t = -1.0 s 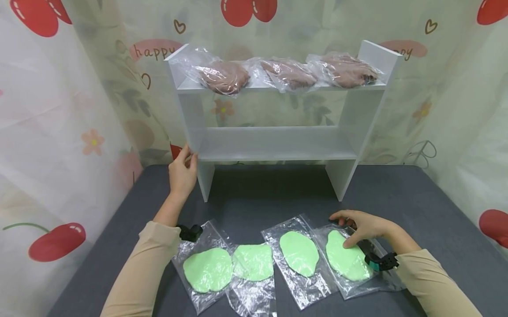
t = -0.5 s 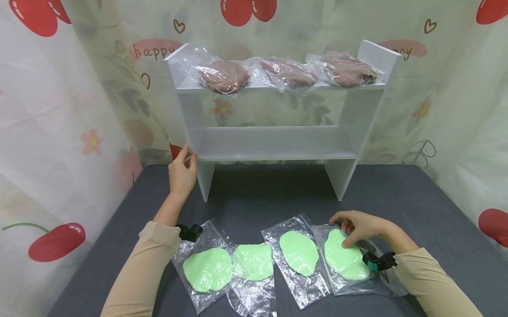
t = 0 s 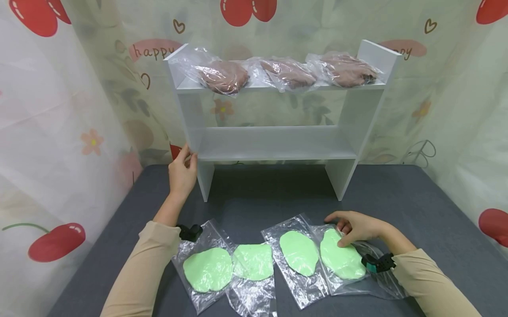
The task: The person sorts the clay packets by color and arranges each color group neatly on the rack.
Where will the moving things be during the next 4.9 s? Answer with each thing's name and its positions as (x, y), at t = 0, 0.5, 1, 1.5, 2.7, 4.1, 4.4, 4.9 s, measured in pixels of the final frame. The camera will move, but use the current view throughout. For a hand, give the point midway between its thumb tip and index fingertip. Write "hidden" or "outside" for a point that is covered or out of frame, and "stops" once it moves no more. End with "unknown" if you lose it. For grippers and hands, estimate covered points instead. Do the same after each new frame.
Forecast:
green clay packet: (343, 255) (340, 255) (332, 243) (321, 224) (307, 187) (287, 145) (281, 138) (268, 132)
right hand: (328, 229) (328, 234) (326, 221) (326, 206) (323, 183) (304, 150) (296, 147) (277, 140)

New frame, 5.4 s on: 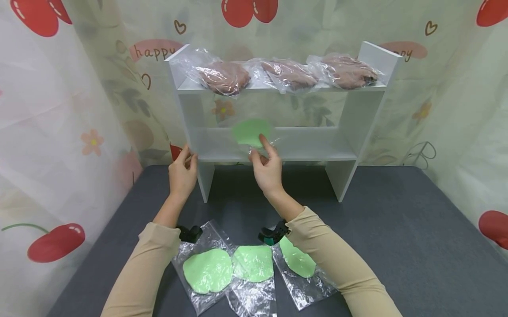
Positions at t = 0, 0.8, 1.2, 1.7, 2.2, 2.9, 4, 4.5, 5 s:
green clay packet: (253, 133) (228, 144) stops
right hand: (257, 142) (231, 150) (226, 153) (221, 154) (219, 158) (233, 178) (282, 220) (284, 229) (284, 234)

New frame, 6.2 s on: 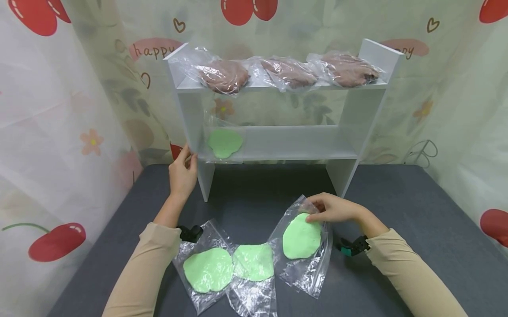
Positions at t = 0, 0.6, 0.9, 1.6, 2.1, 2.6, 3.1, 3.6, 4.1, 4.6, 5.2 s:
green clay packet: (302, 236) (291, 221) (287, 217) (282, 203) (283, 194) (286, 175) (286, 159) (284, 145) (277, 136) (271, 143) (281, 137)
right hand: (303, 217) (300, 193) (300, 199) (303, 193) (304, 186) (308, 173) (308, 161) (303, 148) (290, 141) (281, 147) (291, 140)

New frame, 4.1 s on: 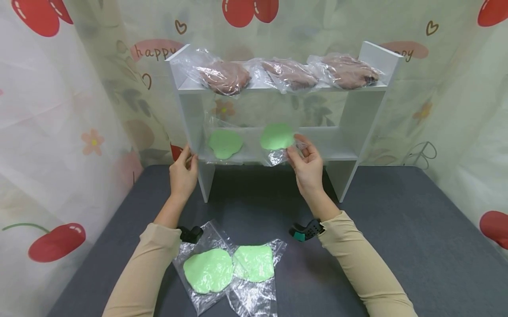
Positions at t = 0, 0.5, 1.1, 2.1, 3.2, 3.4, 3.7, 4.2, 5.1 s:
green clay packet: (278, 137) (271, 144) (282, 138) (264, 145) stops
right hand: (290, 142) (281, 148) (291, 142) (269, 153) (286, 175) (283, 185) (273, 208) (263, 235) (259, 250)

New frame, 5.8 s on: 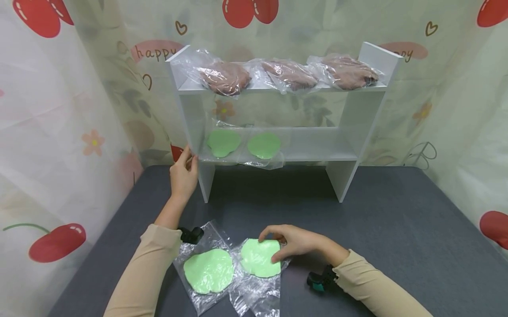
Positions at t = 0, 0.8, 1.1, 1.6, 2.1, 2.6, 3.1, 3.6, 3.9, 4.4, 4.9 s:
green clay packet: (261, 257) (273, 241) (277, 236) (281, 227) (286, 213) (291, 200) (300, 180) (312, 159) (318, 148) (325, 140) (328, 135)
right hand: (264, 248) (280, 231) (283, 227) (289, 219) (296, 208) (303, 196) (313, 179) (323, 162) (329, 154) (331, 146) (329, 142)

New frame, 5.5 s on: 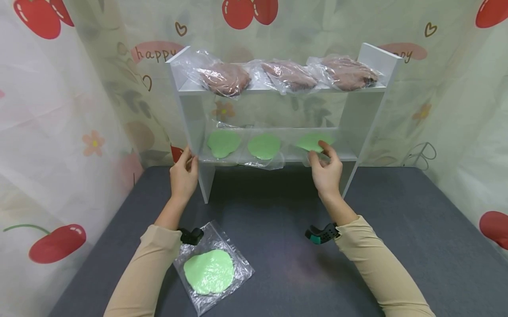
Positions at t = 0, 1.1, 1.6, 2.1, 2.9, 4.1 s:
green clay packet: (315, 142) (298, 147) stops
right hand: (313, 147) (291, 153) (291, 156) (286, 173) (248, 223) (222, 249)

